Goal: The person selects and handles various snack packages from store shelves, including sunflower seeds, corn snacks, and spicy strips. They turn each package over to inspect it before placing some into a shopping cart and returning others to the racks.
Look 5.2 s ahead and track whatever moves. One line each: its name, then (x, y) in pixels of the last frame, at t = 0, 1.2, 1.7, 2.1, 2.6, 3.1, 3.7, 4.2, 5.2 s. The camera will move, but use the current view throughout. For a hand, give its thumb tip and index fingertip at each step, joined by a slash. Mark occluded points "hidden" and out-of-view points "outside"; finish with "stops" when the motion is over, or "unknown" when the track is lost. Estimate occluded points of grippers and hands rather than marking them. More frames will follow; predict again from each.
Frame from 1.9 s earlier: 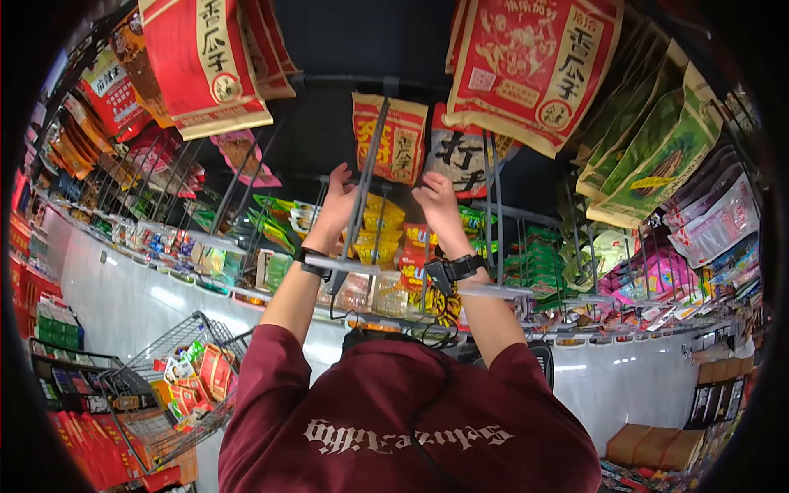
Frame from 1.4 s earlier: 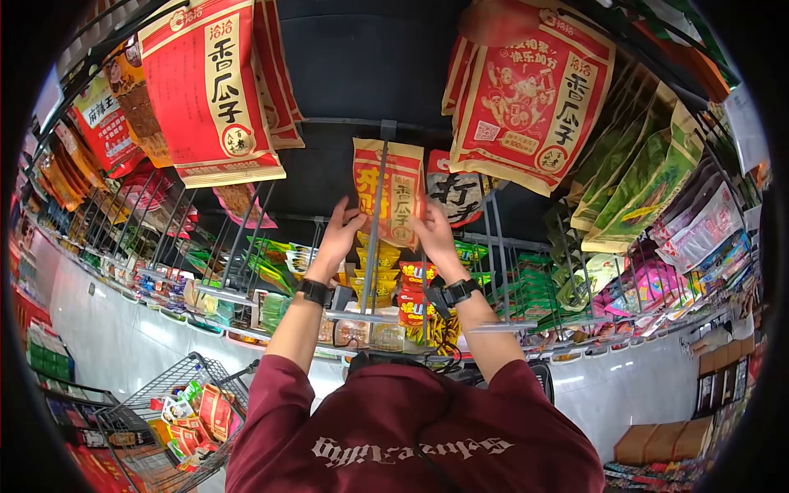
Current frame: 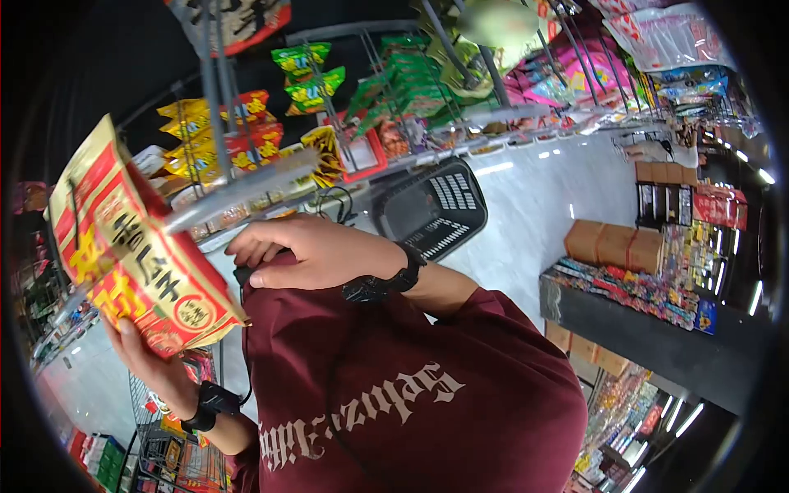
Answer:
red and tan sunflower seed bag: (133, 253) hidden hidden hidden (193, 340) (244, 365) (209, 415) (194, 429) (186, 412)
right hand: (257, 278)/(236, 250) (339, 261)/(333, 256) (319, 281)/(316, 277) (275, 341)/(271, 316) (272, 395)/(265, 362) (315, 424)/(304, 392) (228, 472)/(211, 449) (218, 480)/(209, 470) (273, 395)/(262, 384)

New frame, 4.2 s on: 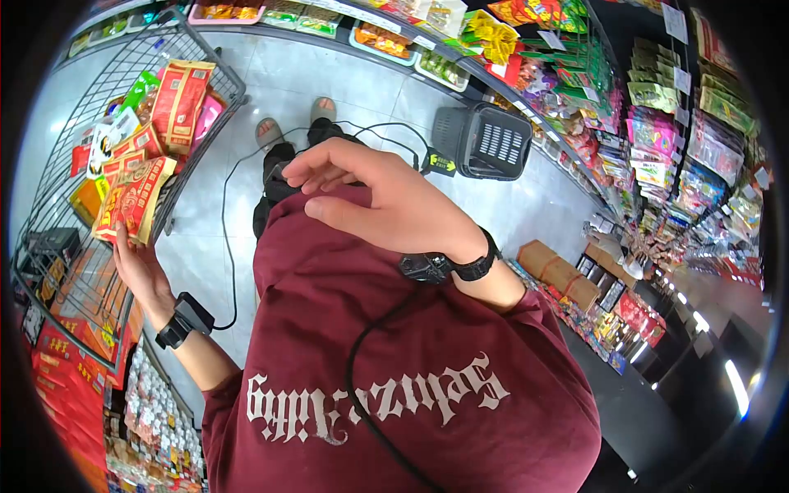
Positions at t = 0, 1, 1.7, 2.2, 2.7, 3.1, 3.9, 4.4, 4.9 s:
red and tan sunflower seed bag: (133, 200) (133, 173) stops
orange-red corn snack pouch: hidden hidden (551, 9) (551, 9) (548, 10) (545, 38) (538, 101) (509, 148) (425, 204)
left hand: (121, 221)/(123, 212) (477, 70)/(461, 65) (550, 26)/(548, 20) (566, 3)/outside (555, 13)/(555, 8) (561, 26)/(549, 30) (547, 95)/(547, 74) (542, 189)/(538, 157) (454, 272)/(447, 242)
right hand: (316, 210)/(299, 173) (572, 112)/(565, 98) (597, 61)/(592, 55) (574, 24)/(574, 21) (564, 24)/(562, 23) (568, 43)/(564, 42) (579, 106)/(576, 104) (562, 185)/(565, 156) (473, 279)/(463, 247)

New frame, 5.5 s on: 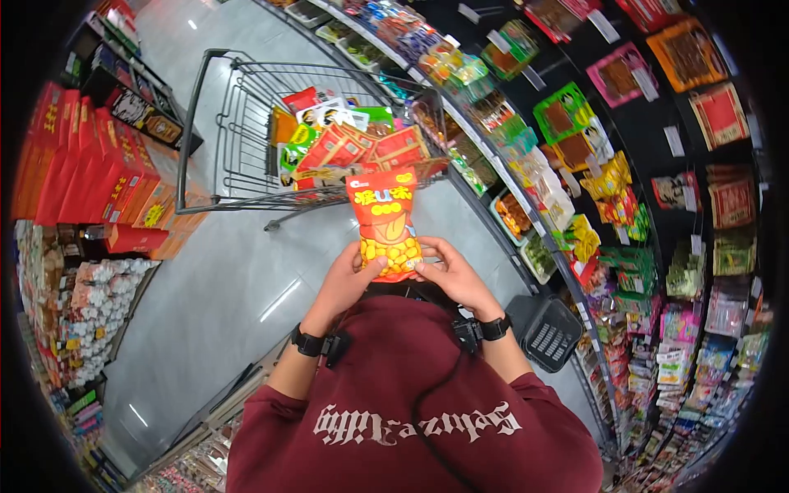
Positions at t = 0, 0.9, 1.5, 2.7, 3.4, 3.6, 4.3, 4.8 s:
orange-red corn snack pouch: (385, 224) (304, 149) (311, 146) stops
pale green sunflower seed bag: (682, 284) (682, 284) (682, 284) (682, 284) (682, 284) (682, 284) (683, 281) (682, 312)
left hand: (383, 259)/(382, 246) (310, 142)/(314, 144) (372, 182)/(378, 184) (557, 260)/(554, 262) (606, 238)/(604, 239) (631, 259)/(631, 257) (676, 288)/(677, 277) (686, 313)/(684, 307)
right hand: (419, 263)/(416, 242) (374, 131)/(370, 128) (426, 203)/(426, 197) (578, 314)/(575, 309) (630, 268)/(627, 264) (647, 282)/(646, 279) (677, 302)/(677, 300) (678, 330)/(675, 319)

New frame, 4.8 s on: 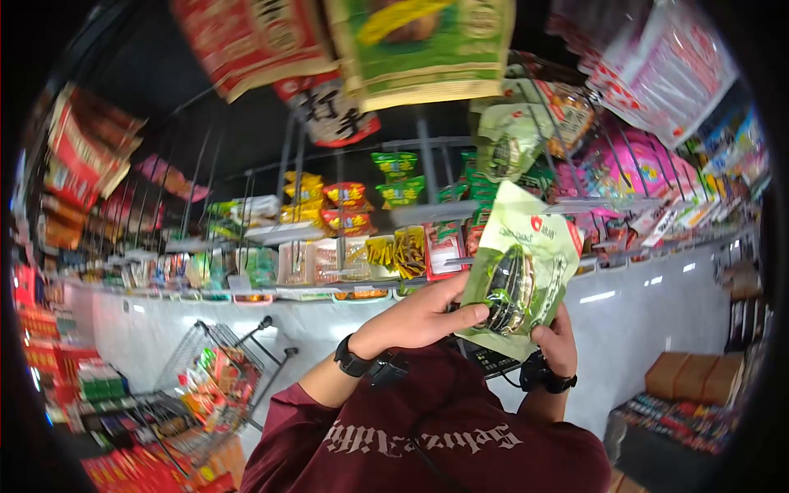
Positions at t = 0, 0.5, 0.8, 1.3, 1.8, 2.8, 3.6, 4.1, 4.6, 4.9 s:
pale green sunflower seed bag: (520, 271) (309, 366) (260, 423) (226, 429) (199, 409) (200, 401) stops
left hand: (484, 314)/(493, 278) (279, 423)/(284, 406) (252, 463)/(253, 451) (218, 458)/(224, 451) (179, 426)/(185, 422) (170, 417)/(175, 415) (177, 405)/(181, 405) (201, 378)/(205, 377) (192, 316)/(193, 307) (187, 260)/(190, 250)
right hand: (534, 330)/(531, 283) (316, 422)/(307, 395) (255, 451)/(260, 444) (204, 427)/(205, 419) (174, 403)/(176, 397) (167, 409)/(169, 405) (175, 399)/(177, 393) (212, 366)/(215, 361) (204, 320)/(206, 310) (197, 268)/(207, 258)

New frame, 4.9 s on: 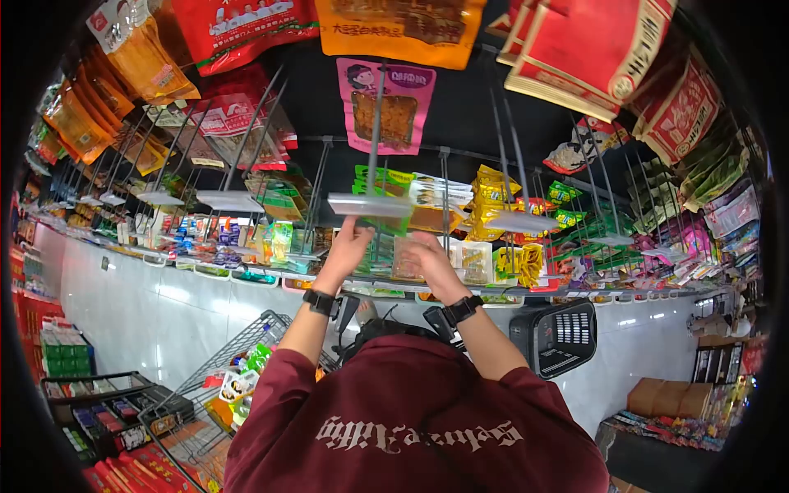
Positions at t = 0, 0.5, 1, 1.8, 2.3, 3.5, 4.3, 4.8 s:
bright green spicy strip pack: (380, 212) (386, 206) (384, 224) (376, 333) (376, 395) (318, 410) (287, 349) (287, 349)
left hand: (371, 232)/(363, 218) (371, 210)/(369, 191) (367, 219)/(367, 218) (376, 361)/(369, 354) (374, 445)/(366, 444) (278, 491)/(282, 479) (268, 488)/(269, 480) outside
right hand: (408, 247)/(410, 237) (391, 216)/(400, 202) (397, 223)/(392, 223) (423, 354)/(409, 348) (421, 444)/(402, 431) (293, 475)/(287, 464) (261, 445)/(262, 447) outside

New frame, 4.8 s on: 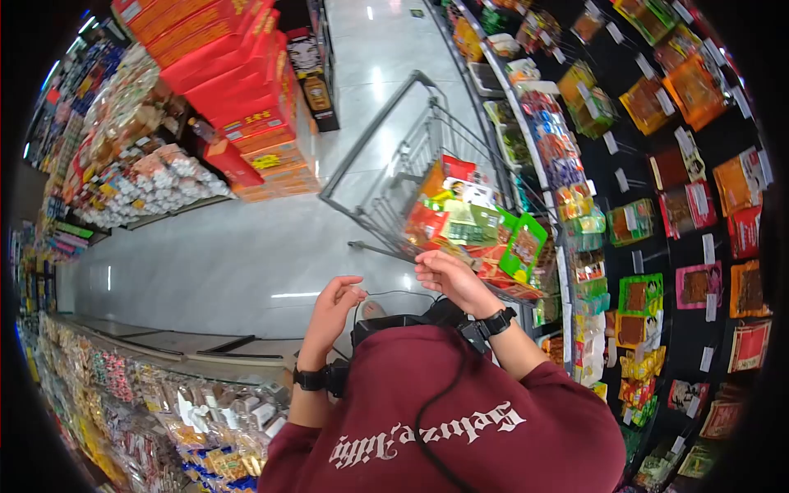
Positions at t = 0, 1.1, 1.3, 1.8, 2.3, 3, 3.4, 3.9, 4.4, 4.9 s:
left hand: (359, 291)/(365, 284) (204, 161)/(210, 163) (219, 129)/(226, 131) (291, 79)/(298, 82) (357, 32)/(361, 36) outside/(416, 1) outside/(450, 4) outside/(491, 1) outside (527, 11)/(530, 13)
right hand: (431, 258)/(421, 259) (252, 113)/(251, 118) (272, 90)/(272, 94) (327, 64)/(325, 66) (389, 27)/(387, 28) (452, 3)/(450, 4) (485, 7)/(483, 7) (526, 6)/(525, 7) (536, 4)/(538, 7) (535, 14)/(539, 16)

